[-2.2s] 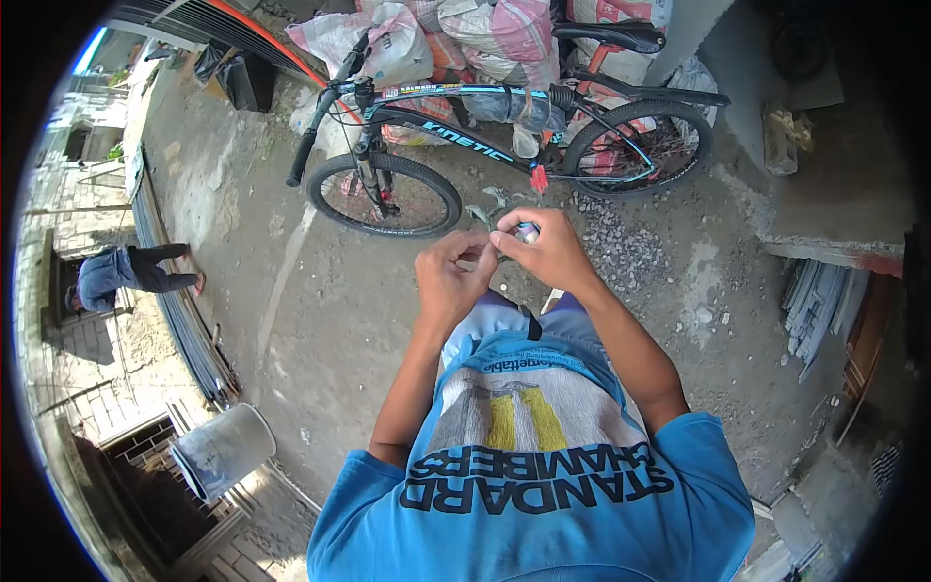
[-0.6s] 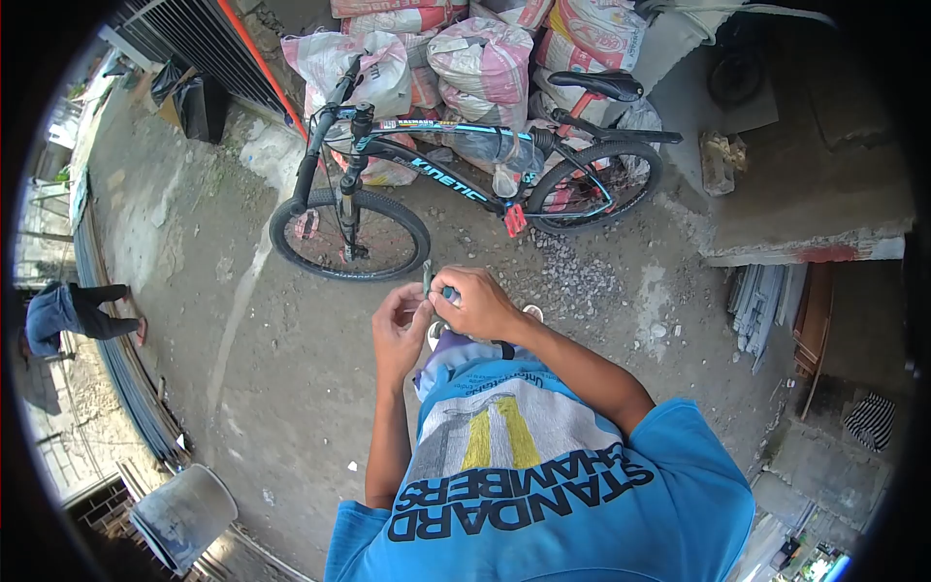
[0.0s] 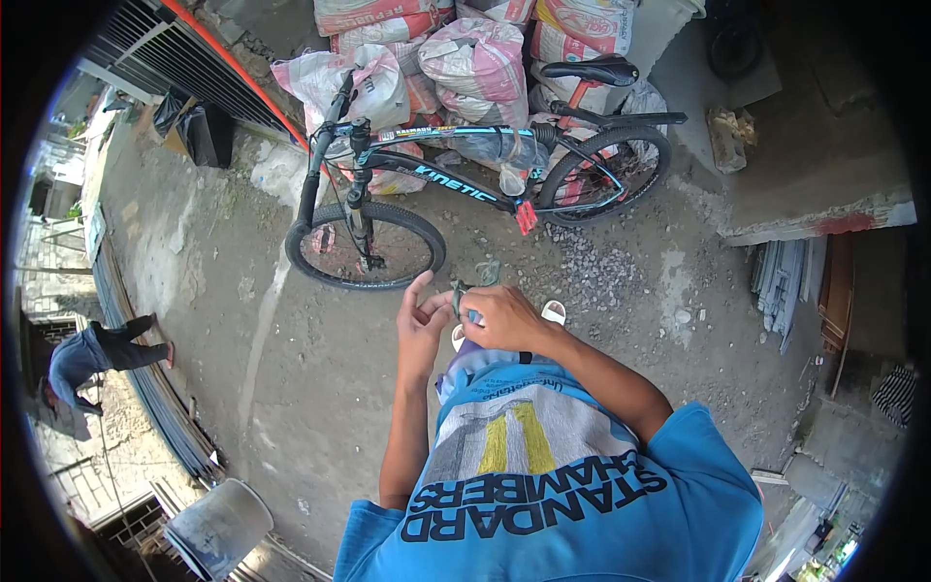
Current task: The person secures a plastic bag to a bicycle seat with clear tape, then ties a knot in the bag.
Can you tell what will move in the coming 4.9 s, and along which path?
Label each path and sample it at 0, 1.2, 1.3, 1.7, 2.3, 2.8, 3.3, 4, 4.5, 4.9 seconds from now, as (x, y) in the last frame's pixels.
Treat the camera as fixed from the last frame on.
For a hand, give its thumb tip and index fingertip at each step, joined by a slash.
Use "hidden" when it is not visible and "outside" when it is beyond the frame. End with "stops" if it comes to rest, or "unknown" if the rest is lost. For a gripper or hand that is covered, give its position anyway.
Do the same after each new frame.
black rubber strap: (479, 143) (479, 143) (479, 143) (490, 147) (479, 144) (479, 145) (478, 144) (480, 146) (492, 155) (495, 158)
grey-green cord: (460, 295) (583, 182) (572, 157) (530, 119) (495, 114) (490, 119) (492, 117) (504, 123) stops
small blue lighter: (474, 316) (599, 179) (583, 160) (538, 122) (507, 116) (502, 119) (504, 117) (513, 125) (509, 130) (508, 130)
left hand: (446, 303)/(431, 275) (546, 180)/(547, 171) (521, 147)/(521, 142) (497, 114)/(494, 115) (494, 124)/(492, 122) stops
right hand: (468, 324)/(472, 315) (579, 173)/(590, 183) (566, 158)/(576, 162) (531, 120)/(531, 118) (505, 118)/(502, 116) (503, 121)/(497, 119) (503, 121)/(499, 119) (505, 125)/(510, 127) stops

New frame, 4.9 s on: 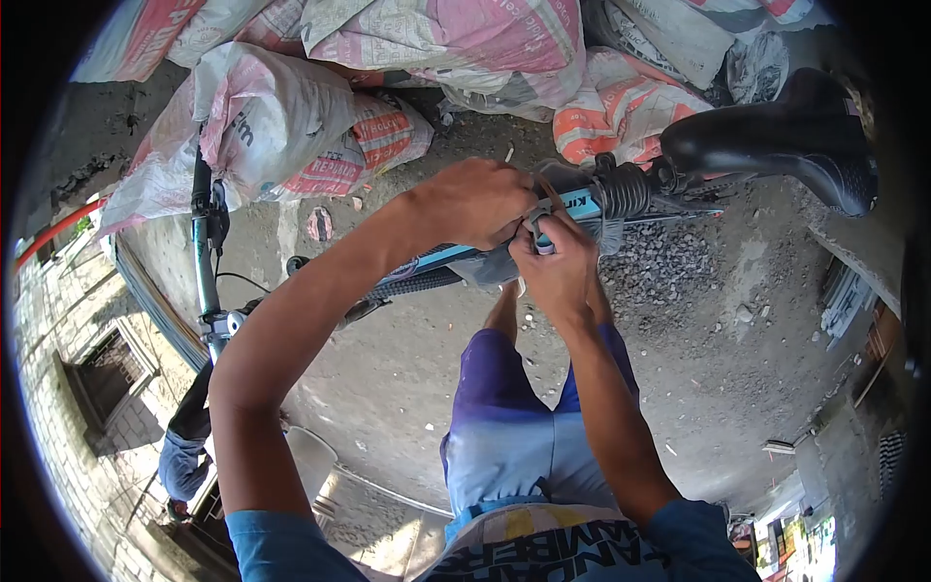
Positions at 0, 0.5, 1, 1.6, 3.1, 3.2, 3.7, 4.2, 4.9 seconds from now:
black rubber strap: (521, 233) (522, 219) (519, 220) (515, 220) (515, 218) (514, 215) (514, 221) stops
grey-green cord: (535, 218) (536, 221) (535, 225) (532, 228) (529, 225) (528, 224) (528, 227) (529, 233) (528, 242)
small blue lighter: (543, 240) (540, 236) (536, 243) (538, 246) (530, 245) (531, 246) (531, 250) (533, 254) (534, 261)

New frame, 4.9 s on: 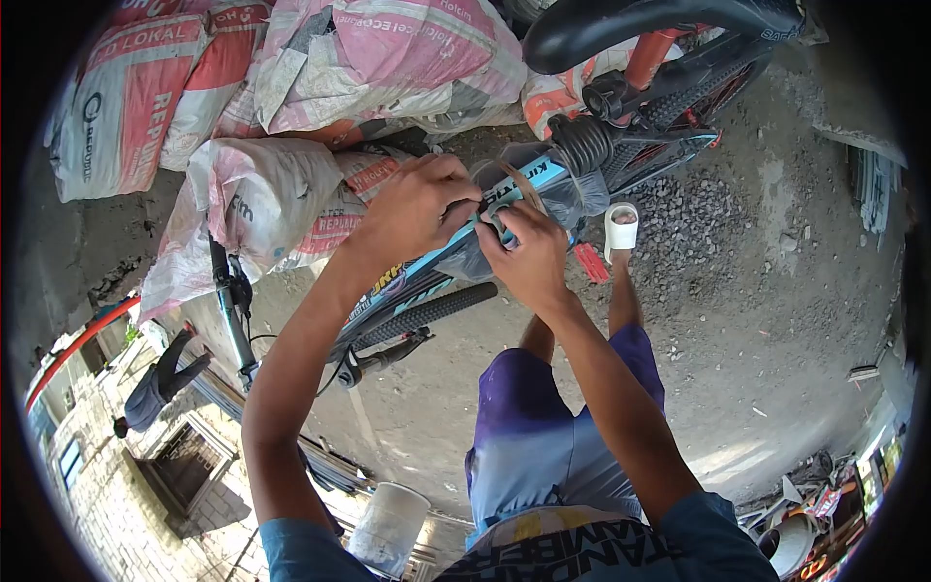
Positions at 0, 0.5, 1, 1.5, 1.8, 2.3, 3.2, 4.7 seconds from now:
black rubber strap: (483, 208) (488, 222) (479, 205) (483, 209) (479, 201) (493, 223) (476, 207) (274, 447)
grey-green cord: (495, 221) (499, 231) (516, 236) (500, 222) (501, 217) (551, 296) (504, 224) (578, 234)
small blue lighter: (506, 237) (506, 237) (526, 252) (515, 232) (514, 225) (563, 288) hidden (604, 225)
left hand: (462, 205)/(463, 196) (457, 202)/(460, 198) (444, 199)/(449, 199) (465, 212)/(472, 198) (459, 199)/(466, 186) (440, 199)/(458, 184) (472, 300)/(473, 296) (238, 499)/(278, 493)
right hand: (487, 227)/(495, 219) (485, 228)/(494, 217) (497, 238)/(515, 236) (491, 226)/(502, 222) (491, 227)/(502, 225) (530, 296)/(538, 296) (493, 228)/(510, 219) (571, 238)/(571, 229)

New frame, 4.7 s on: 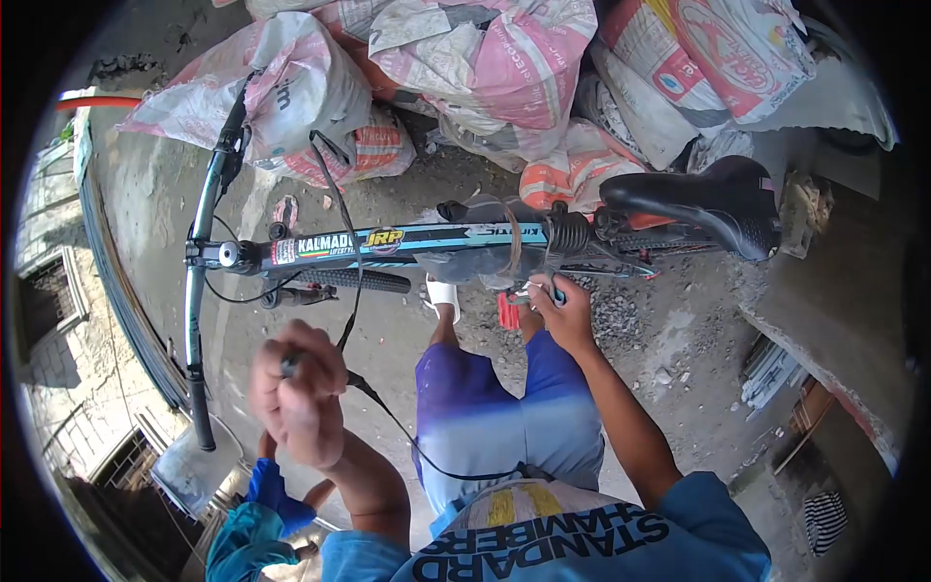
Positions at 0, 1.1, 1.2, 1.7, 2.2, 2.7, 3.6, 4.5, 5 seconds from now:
grey plastic-wrapped bundle: (487, 259) (453, 211) (460, 209) (466, 217) (480, 241) (487, 249) (460, 252) stops
black rubber strap: (354, 342) (501, 378) (510, 382) (526, 366) (503, 296) (506, 284) stops
tan twine: (515, 244) (515, 244) (515, 244) (494, 273) (498, 275) (469, 282) (468, 291) (477, 271) (478, 267)
grey-green cord: (538, 291) (511, 384) (521, 399) (542, 375) (494, 326) (491, 310) (475, 344) stops
small blue lighter: (559, 295) (524, 406) (531, 410) (557, 379) (512, 312) (515, 301) stops
left hand: (289, 380)/(314, 385) (457, 245)/(464, 235) (472, 235)/(482, 223) (484, 254)/(485, 241) (482, 263)/(488, 260) (480, 261)/(486, 258) (471, 267)/(471, 264) (480, 261)/(483, 250) (474, 258)/(492, 245)
right hand: (533, 292)/(535, 285) (517, 395)/(509, 399) (527, 401)/(520, 406) (550, 365)/(549, 359) (493, 297)/(500, 292) (498, 283)/(508, 286) (500, 293)/(509, 297) stops

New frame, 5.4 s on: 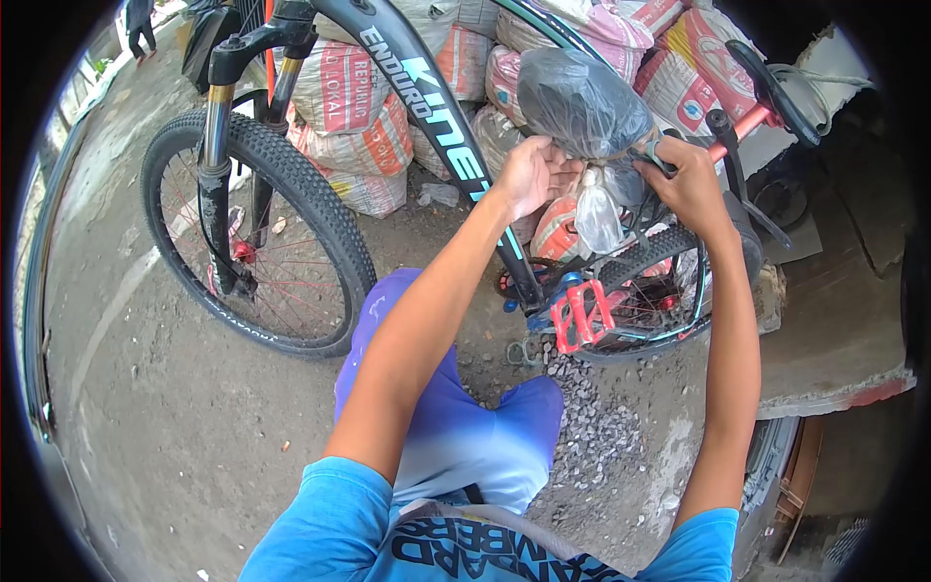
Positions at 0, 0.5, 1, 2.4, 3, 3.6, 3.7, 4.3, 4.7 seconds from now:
grey plastic-wrapped bundle: (585, 105) (586, 108) (585, 109) (586, 130) (612, 152) (599, 152) (604, 153) (582, 142) (582, 142)
black rubber strap: (649, 160) (647, 163) (647, 164) (640, 189) (723, 516) (652, 461) (652, 447) (606, 279) (665, 248)
tan twine: (585, 162) (587, 164) (598, 166) (614, 138) (696, 347) (645, 372) (657, 345) hidden hidden
grey-green cord: (524, 352) (526, 360) (539, 368) (582, 349) (660, 447) (638, 404) (641, 393) (582, 359) (622, 352)
small blue lighter: (665, 166) (664, 169) (660, 170) hidden (743, 451) (680, 374) (678, 352) hidden hidden
left hand: (547, 138)/(563, 159) (582, 173)/(579, 176) (547, 215)/(545, 191) (562, 153)/(528, 152) (570, 216)/(552, 185) (631, 221)/(623, 231) (617, 216)/(615, 236) (596, 234)/(586, 237) (561, 172)/(547, 175)
right hand: (644, 168)/(656, 162) (644, 168)/(650, 158) (649, 171)/(655, 163) (657, 139)/(664, 146) (774, 454)/(767, 449) (671, 364)/(666, 355) (672, 337)/(664, 329) (626, 208)/(624, 222) (662, 249)/(663, 258)

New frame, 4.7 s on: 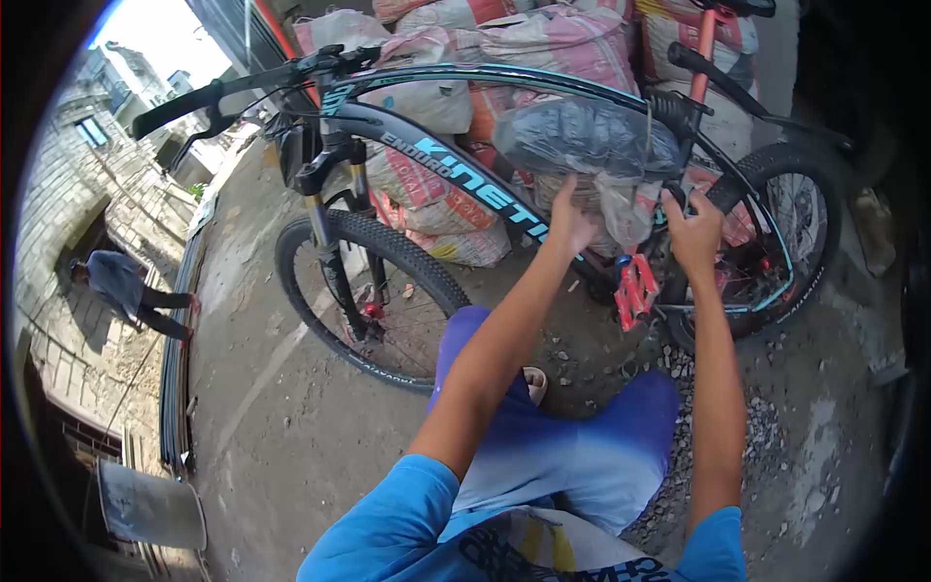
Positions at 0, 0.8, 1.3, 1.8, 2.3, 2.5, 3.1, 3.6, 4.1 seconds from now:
grey plastic-wrapped bundle: (585, 141) (575, 153) (527, 230) (514, 253) (505, 289) (500, 261) hidden hidden hidden
black rubber strap: (675, 196) (749, 266) (719, 230) (653, 238) (736, 257) (842, 380) hidden hidden hidden
tan twine: hidden (728, 257) (709, 228) (641, 208) (700, 209) (837, 301) hidden hidden hidden
grey-green cord: (672, 313) (713, 307) (717, 252) (654, 246) (752, 244) (829, 328) hidden hidden hidden
small blue lighter: hidden hidden hidden hidden (779, 248) (883, 383) hidden hidden hidden
left hand: (570, 174)/(580, 181) (543, 170)/(591, 157) (528, 184)/(566, 175) (517, 193)/(550, 185) (501, 184)/(527, 185) (530, 184)/(550, 197) unknown
right hand: (671, 198)/(680, 207) (774, 229)/(775, 225) (714, 176)/(712, 185) (602, 174)/(623, 196) (744, 247)/(740, 249) (863, 363)/(857, 374) unknown

